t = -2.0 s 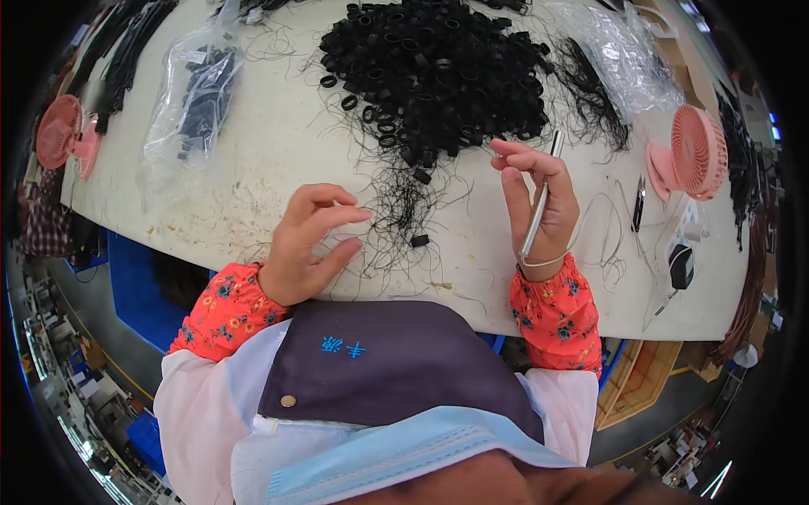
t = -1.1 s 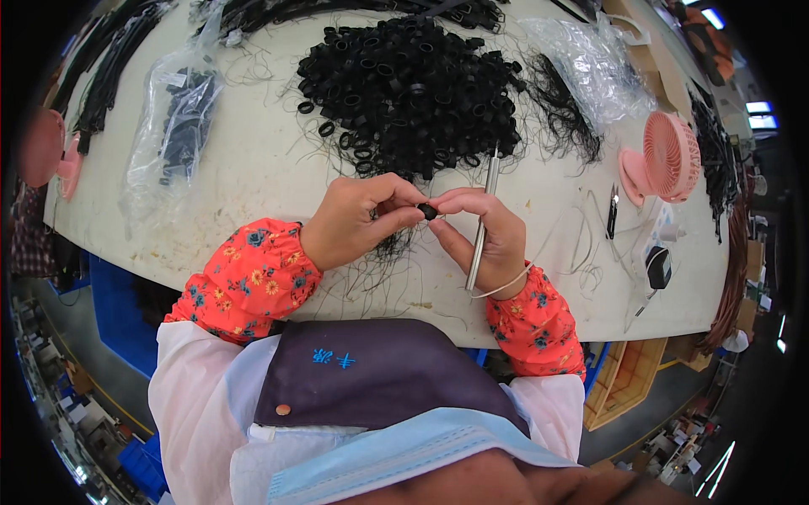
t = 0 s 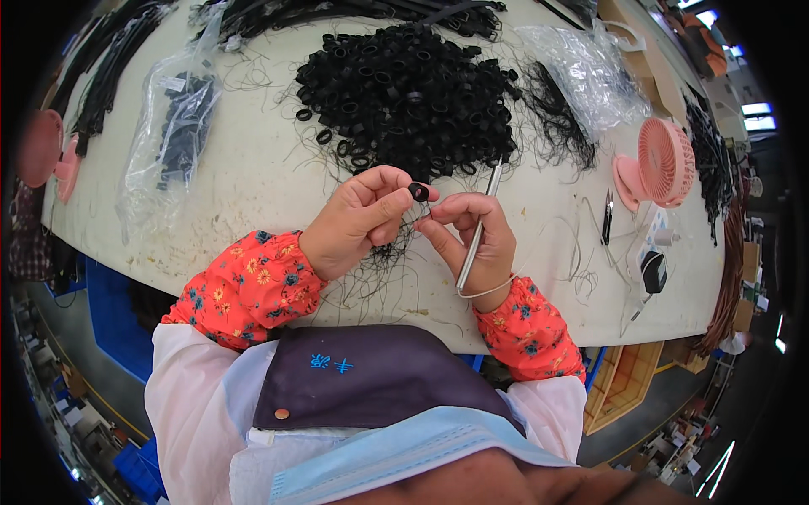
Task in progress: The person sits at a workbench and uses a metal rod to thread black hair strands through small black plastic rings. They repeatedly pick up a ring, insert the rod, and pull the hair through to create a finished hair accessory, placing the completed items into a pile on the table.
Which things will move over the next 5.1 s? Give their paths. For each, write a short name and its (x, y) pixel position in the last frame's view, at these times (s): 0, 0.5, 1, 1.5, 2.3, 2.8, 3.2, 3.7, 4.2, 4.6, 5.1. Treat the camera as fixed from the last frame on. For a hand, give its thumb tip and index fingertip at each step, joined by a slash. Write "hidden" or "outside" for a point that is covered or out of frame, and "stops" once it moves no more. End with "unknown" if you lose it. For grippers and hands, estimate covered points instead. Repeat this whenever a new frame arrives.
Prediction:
silver metal rod tool with cord: (479, 227) (476, 228) (480, 231) (505, 232) (494, 232) (472, 232) (470, 241) (497, 226) (498, 225) (498, 225) (518, 220)
small black ring: (418, 192) (420, 211) (430, 222) (408, 196) (411, 203) (426, 221) (425, 226) (413, 206) (413, 207) (413, 207) (365, 162)
left hand: (405, 193)/(410, 194) (410, 202)/(415, 202) (418, 233)/(418, 220) (401, 194)/(403, 193) (405, 200)/(407, 201) (414, 230)/(417, 212) (418, 226)/(420, 224) (406, 205)/(406, 208) (405, 206)/(405, 207) (404, 205)/(405, 210) (363, 162)/(366, 156)
right hand: (427, 226)/(447, 207) (434, 221)/(443, 204) (438, 227)/(447, 214) (489, 221)/(467, 194) (465, 224)/(447, 213) (430, 237)/(438, 216) (432, 236)/(444, 214) (473, 218)/(450, 212) (470, 219)/(448, 214) (470, 219)/(447, 214) (496, 207)/(473, 200)

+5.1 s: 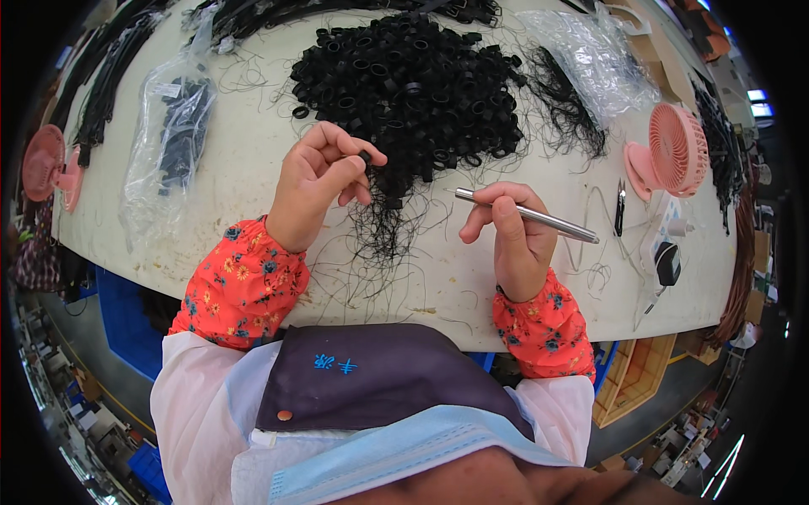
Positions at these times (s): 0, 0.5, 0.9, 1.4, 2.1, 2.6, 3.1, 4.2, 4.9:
silver metal rod tool with cord: (526, 213) (524, 213) (474, 233) (492, 228) (475, 241) (464, 243) (502, 221) (488, 229) (472, 239)
small black ring: (364, 158) (368, 196) (371, 225) hidden hidden hidden hidden hidden hidden
small black ring: hidden (395, 204) (428, 226) (446, 216) (432, 223) (420, 221) (416, 223) (417, 223) (434, 219)
left hand: (362, 158)/(365, 152) (394, 213)/(388, 193) (417, 236)/(416, 221) (383, 178)/(401, 173) (411, 219)/(419, 213) (408, 210)/(410, 204) (405, 207)/(405, 203) (406, 210)/(407, 203) (415, 222)/(422, 210)
right hand: (502, 201)/(478, 194) (500, 202)/(475, 194) (436, 238)/(446, 208) (454, 227)/(466, 205) (443, 229)/(447, 214) (437, 228)/(438, 212) (484, 218)/(455, 215) (452, 226)/(453, 203) (448, 227)/(448, 209)

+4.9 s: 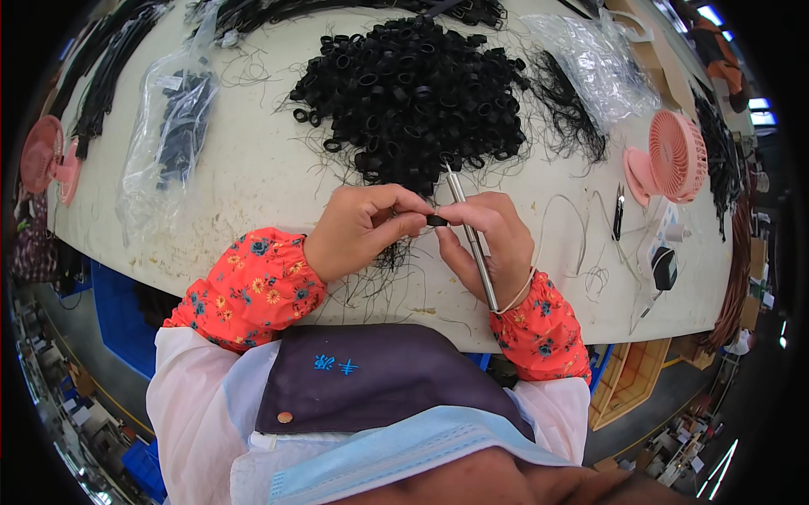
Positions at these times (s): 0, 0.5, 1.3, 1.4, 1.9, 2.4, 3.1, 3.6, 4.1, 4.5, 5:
silver metal rod tool with cord: (474, 240) (466, 245) (497, 226) (497, 226) (455, 240) (478, 220) (503, 226) (492, 229) (469, 225) (470, 226) (470, 233)
small black ring: (436, 220) (416, 225) (408, 222) (408, 222) (418, 223) (432, 214) (410, 192) (411, 194) (431, 217) stops
left hand: (416, 222)/(424, 209) (413, 204)/(415, 200) (409, 201)/(409, 200) (409, 201)/(409, 200) (411, 205)/(412, 201) (416, 217)/(419, 206) (402, 182)/(405, 186) (403, 186)/(408, 189) (414, 223)/(417, 213) (418, 225)/(416, 213) (422, 220)/(419, 223)
right hand: (450, 227)/(451, 210) (441, 230)/(444, 212) (472, 224)/(449, 215) (471, 224)/(449, 216) (429, 231)/(435, 208) (442, 224)/(452, 189) (478, 224)/(462, 202) (465, 226)/(449, 209) (435, 230)/(439, 200) stops

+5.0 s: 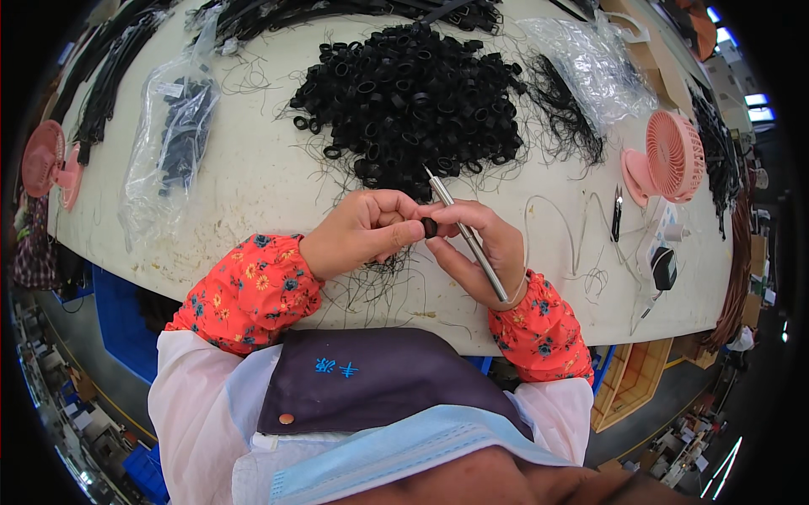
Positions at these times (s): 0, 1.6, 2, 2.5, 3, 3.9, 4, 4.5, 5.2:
silver metal rod tool with cord: (469, 237) (515, 221) (510, 215) (503, 208) (449, 225) (466, 217) (463, 218) (478, 224) (499, 216)
small black ring: (429, 227) (402, 190) hidden hidden hidden (329, 203) (328, 199) (404, 302) (404, 302)
left hand: (421, 225)/(419, 229) (398, 187)/(397, 189) (372, 171)/(377, 170) (391, 210)/(400, 198) (387, 205)/(387, 196) (352, 151)/(370, 143) (348, 147)/(366, 142) (375, 166)/(385, 162) (394, 321)/(408, 297)
right hand: (436, 239)/(439, 207) (492, 215)/(466, 209) unknown

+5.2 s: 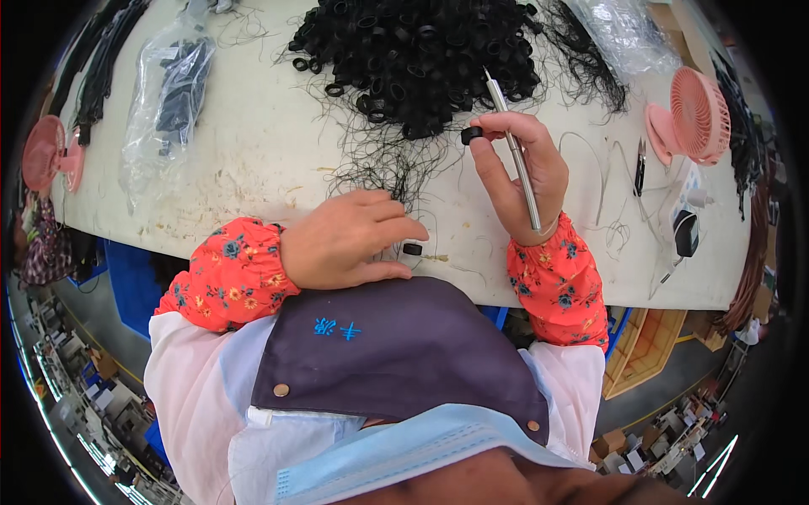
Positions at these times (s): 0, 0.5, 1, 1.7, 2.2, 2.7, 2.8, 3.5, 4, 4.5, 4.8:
silver metal rod tool with cord: (516, 151) (511, 155) (502, 160) (484, 178) (532, 155) (521, 160) (521, 160) (479, 174) (492, 168) (485, 177) (478, 177)
small black ring: (412, 249) (409, 182) hidden hidden hidden hidden hidden hidden hidden hidden hidden
small black ring: (471, 134) (467, 140) (460, 144) (440, 159) (425, 153) (422, 153) (423, 154) (438, 159) (455, 145) (446, 161) (433, 160)
left hand: (402, 264)/(417, 239) (399, 177)/(413, 183) (415, 109)/(431, 106) (433, 153)/(436, 149) (420, 135)/(421, 138) (419, 135)/(420, 138) (419, 136)/(421, 138) (422, 141)/(429, 137) (394, 106)/(411, 91) (429, 157)/(435, 149) (424, 147)/(427, 144)
right hand: (482, 142)/(489, 118) (476, 146)/(484, 124) (470, 153)/(478, 131) (457, 169)/(456, 151) (509, 150)/(484, 135) (504, 151)/(471, 145) (502, 154)/(471, 146) (450, 171)/(456, 141) (469, 155)/(468, 136) (458, 167)/(460, 147) (451, 168)/(454, 146)

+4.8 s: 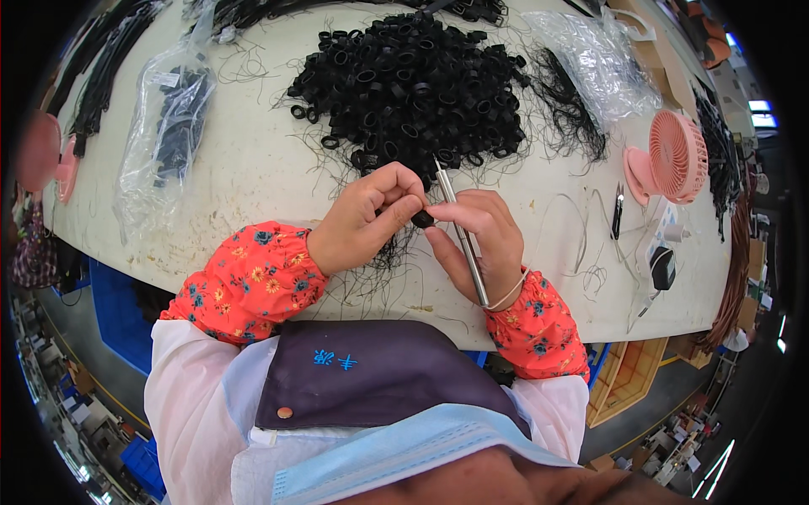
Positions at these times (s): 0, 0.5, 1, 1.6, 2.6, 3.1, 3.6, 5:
silver metal rod tool with cord: (464, 236) (511, 216) (508, 218) (494, 213) (508, 211) (502, 222) (504, 219) (514, 216)
small black ring: (422, 218) (417, 219) (415, 219) (447, 200) (418, 185) (414, 186) (416, 187) (421, 197)
left hand: (414, 204)/(416, 201) (406, 201)/(407, 198) (407, 201)/(409, 197) (412, 211)/(423, 195) (405, 178)/(409, 180) (406, 179)/(406, 182) (407, 184)/(407, 183) (415, 200)/(412, 198)
right hand: (438, 226)/(443, 207) (495, 211)/(468, 206) (489, 213)/(463, 204) (456, 212)/(473, 184) (489, 202)/(482, 181) (481, 217)/(460, 203) (472, 216)/(465, 195) (495, 208)/(470, 202)

